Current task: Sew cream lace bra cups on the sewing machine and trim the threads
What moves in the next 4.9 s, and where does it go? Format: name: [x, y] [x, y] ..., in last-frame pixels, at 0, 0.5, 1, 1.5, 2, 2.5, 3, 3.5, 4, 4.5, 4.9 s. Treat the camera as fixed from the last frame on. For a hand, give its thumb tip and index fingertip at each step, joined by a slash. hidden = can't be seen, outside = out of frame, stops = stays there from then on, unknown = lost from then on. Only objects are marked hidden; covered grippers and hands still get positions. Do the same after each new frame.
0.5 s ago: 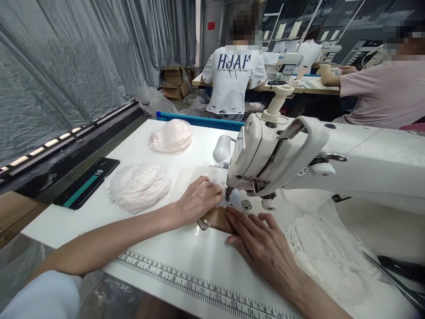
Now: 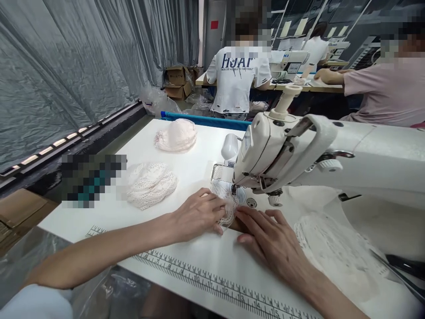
cream lace bra cup: [216, 197] [215, 191] [216, 192] [217, 196] [218, 193] [218, 191] [217, 185] [217, 188] [216, 180] [202, 231] outside
left hand: [229, 234]/[221, 220] [235, 223]/[230, 203] [238, 235]/[233, 212] [236, 243]/[226, 224] [246, 240]/[240, 212] [243, 232]/[238, 208] [240, 222]/[234, 202] [240, 229]/[229, 219] [227, 206]/[226, 194] [200, 312]/[203, 256] outside
right hand: [238, 233]/[235, 214] [239, 220]/[236, 201] [241, 231]/[236, 219] [242, 234]/[240, 227] [242, 239]/[240, 232] [241, 241]/[241, 235] [237, 226]/[236, 208] [239, 233]/[235, 212] [240, 228]/[235, 209] outside/[205, 260] outside

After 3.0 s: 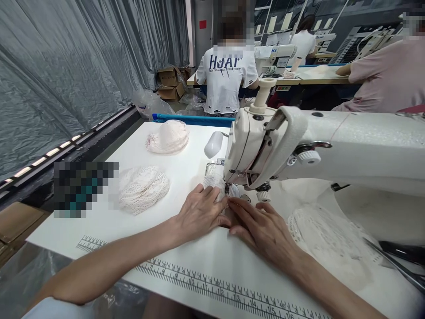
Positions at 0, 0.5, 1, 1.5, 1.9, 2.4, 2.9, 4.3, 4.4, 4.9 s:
cream lace bra cup: [210, 184] [209, 187] [208, 179] [195, 232] outside outside outside [203, 216] [190, 204] [191, 203]
left hand: [234, 219]/[228, 200] [234, 227]/[223, 218] [221, 205]/[220, 193] [194, 316]/[197, 258] outside outside outside [217, 190]/[221, 199] [223, 206]/[227, 208] [228, 211]/[227, 205]
right hand: [231, 224]/[230, 205] [233, 231]/[229, 209] [233, 226]/[229, 207] outside/[199, 262] outside outside outside [240, 222]/[224, 219] [242, 222]/[228, 218] [248, 223]/[232, 220]

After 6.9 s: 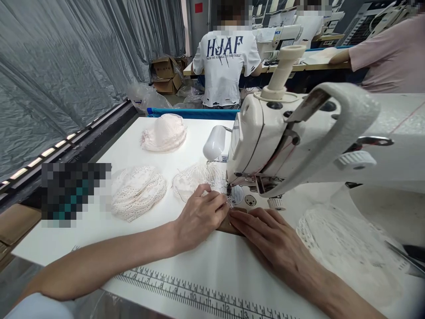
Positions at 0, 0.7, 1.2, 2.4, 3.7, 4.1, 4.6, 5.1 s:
cream lace bra cup: [198, 181] [200, 178] [200, 171] [401, 267] [373, 283] stops
cream lace bra cup: [344, 248] [344, 248] [344, 248] outside [227, 256] [229, 252] [230, 262] [237, 245]
left hand: [223, 205]/[230, 207] [224, 206]/[230, 206] [219, 195]/[227, 196] outside [229, 228]/[219, 230] [216, 233]/[206, 223] [220, 241]/[212, 244] [231, 227]/[221, 220]
right hand: [246, 231]/[231, 220] [243, 227]/[229, 219] [241, 224]/[231, 211] unknown

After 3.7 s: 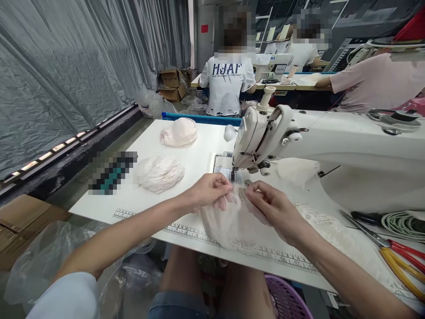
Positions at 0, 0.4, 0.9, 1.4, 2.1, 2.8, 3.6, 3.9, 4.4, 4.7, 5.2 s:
cream lace bra cup: [232, 220] [232, 223] [234, 226] [239, 218] [234, 214] [237, 211] [236, 197] [234, 193] [241, 187] stops
left hand: [239, 184]/[231, 189] [226, 201]/[218, 195] [231, 200]/[225, 202] [237, 195]/[229, 193] [231, 187]/[235, 182] [230, 192]/[232, 197] [232, 185]/[229, 187] [232, 183]/[229, 183] [229, 191]/[234, 196] [235, 191]/[237, 194] [229, 195]/[231, 202]
right hand: [250, 189]/[252, 200] [236, 197]/[236, 196] [237, 203]/[238, 201] [249, 192]/[255, 202] [237, 206]/[236, 196] [247, 198]/[240, 199] [241, 192]/[239, 183] [243, 195]/[238, 180] [250, 201]/[243, 199] [251, 201]/[243, 199] [246, 207]/[240, 208]

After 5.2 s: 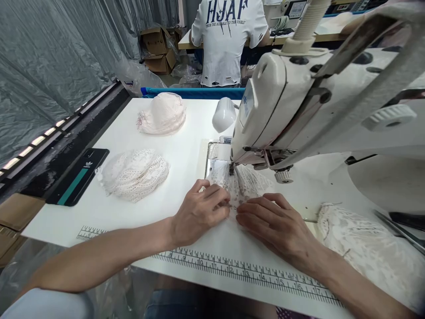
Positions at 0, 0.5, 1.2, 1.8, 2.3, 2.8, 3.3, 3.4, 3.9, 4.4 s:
cream lace bra cup: [239, 188] [239, 188] [239, 183] [230, 167] [229, 168] [230, 162] [208, 185] [203, 194] [197, 213] [201, 212]
left hand: [225, 202]/[227, 210] [224, 203]/[230, 207] [233, 213]/[232, 205] [229, 185]/[230, 178] [224, 186]/[230, 187] [224, 179]/[230, 178] [192, 214]/[203, 218] [186, 237]/[196, 235] [226, 200]/[248, 194] [223, 186]/[223, 177]
right hand: [248, 219]/[239, 221] [248, 219]/[237, 221] [246, 240]/[238, 203] [237, 201]/[234, 171] [243, 211]/[239, 188] [244, 195]/[243, 178] [237, 203]/[235, 196] [245, 204]/[236, 204] [249, 219]/[233, 216] [247, 213]/[236, 212]

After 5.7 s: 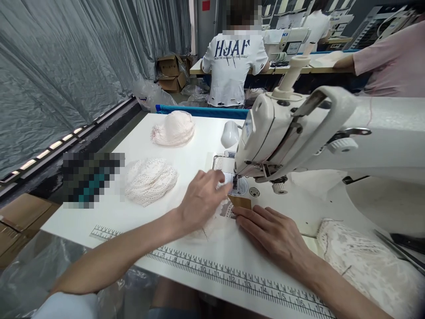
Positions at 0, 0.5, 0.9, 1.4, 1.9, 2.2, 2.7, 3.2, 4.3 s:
cream lace bra cup: [209, 222] [211, 180] [211, 178] [210, 172] [211, 167] [209, 165] [209, 178] [205, 217] [248, 225]
left hand: [221, 189]/[229, 185] [230, 182]/[231, 183] [231, 180]/[230, 182] [229, 196]/[233, 201] [224, 191]/[230, 196] [223, 186]/[233, 191] [192, 192]/[192, 200] [182, 251]/[195, 253] [224, 198]/[231, 197]
right hand: [248, 222]/[239, 221] [239, 216]/[237, 199] [237, 217]/[236, 199] [240, 217]/[238, 204] [238, 214]/[237, 199] [239, 212]/[237, 200] [252, 244]/[254, 236] [224, 281]/[222, 246] [242, 199]/[243, 187]

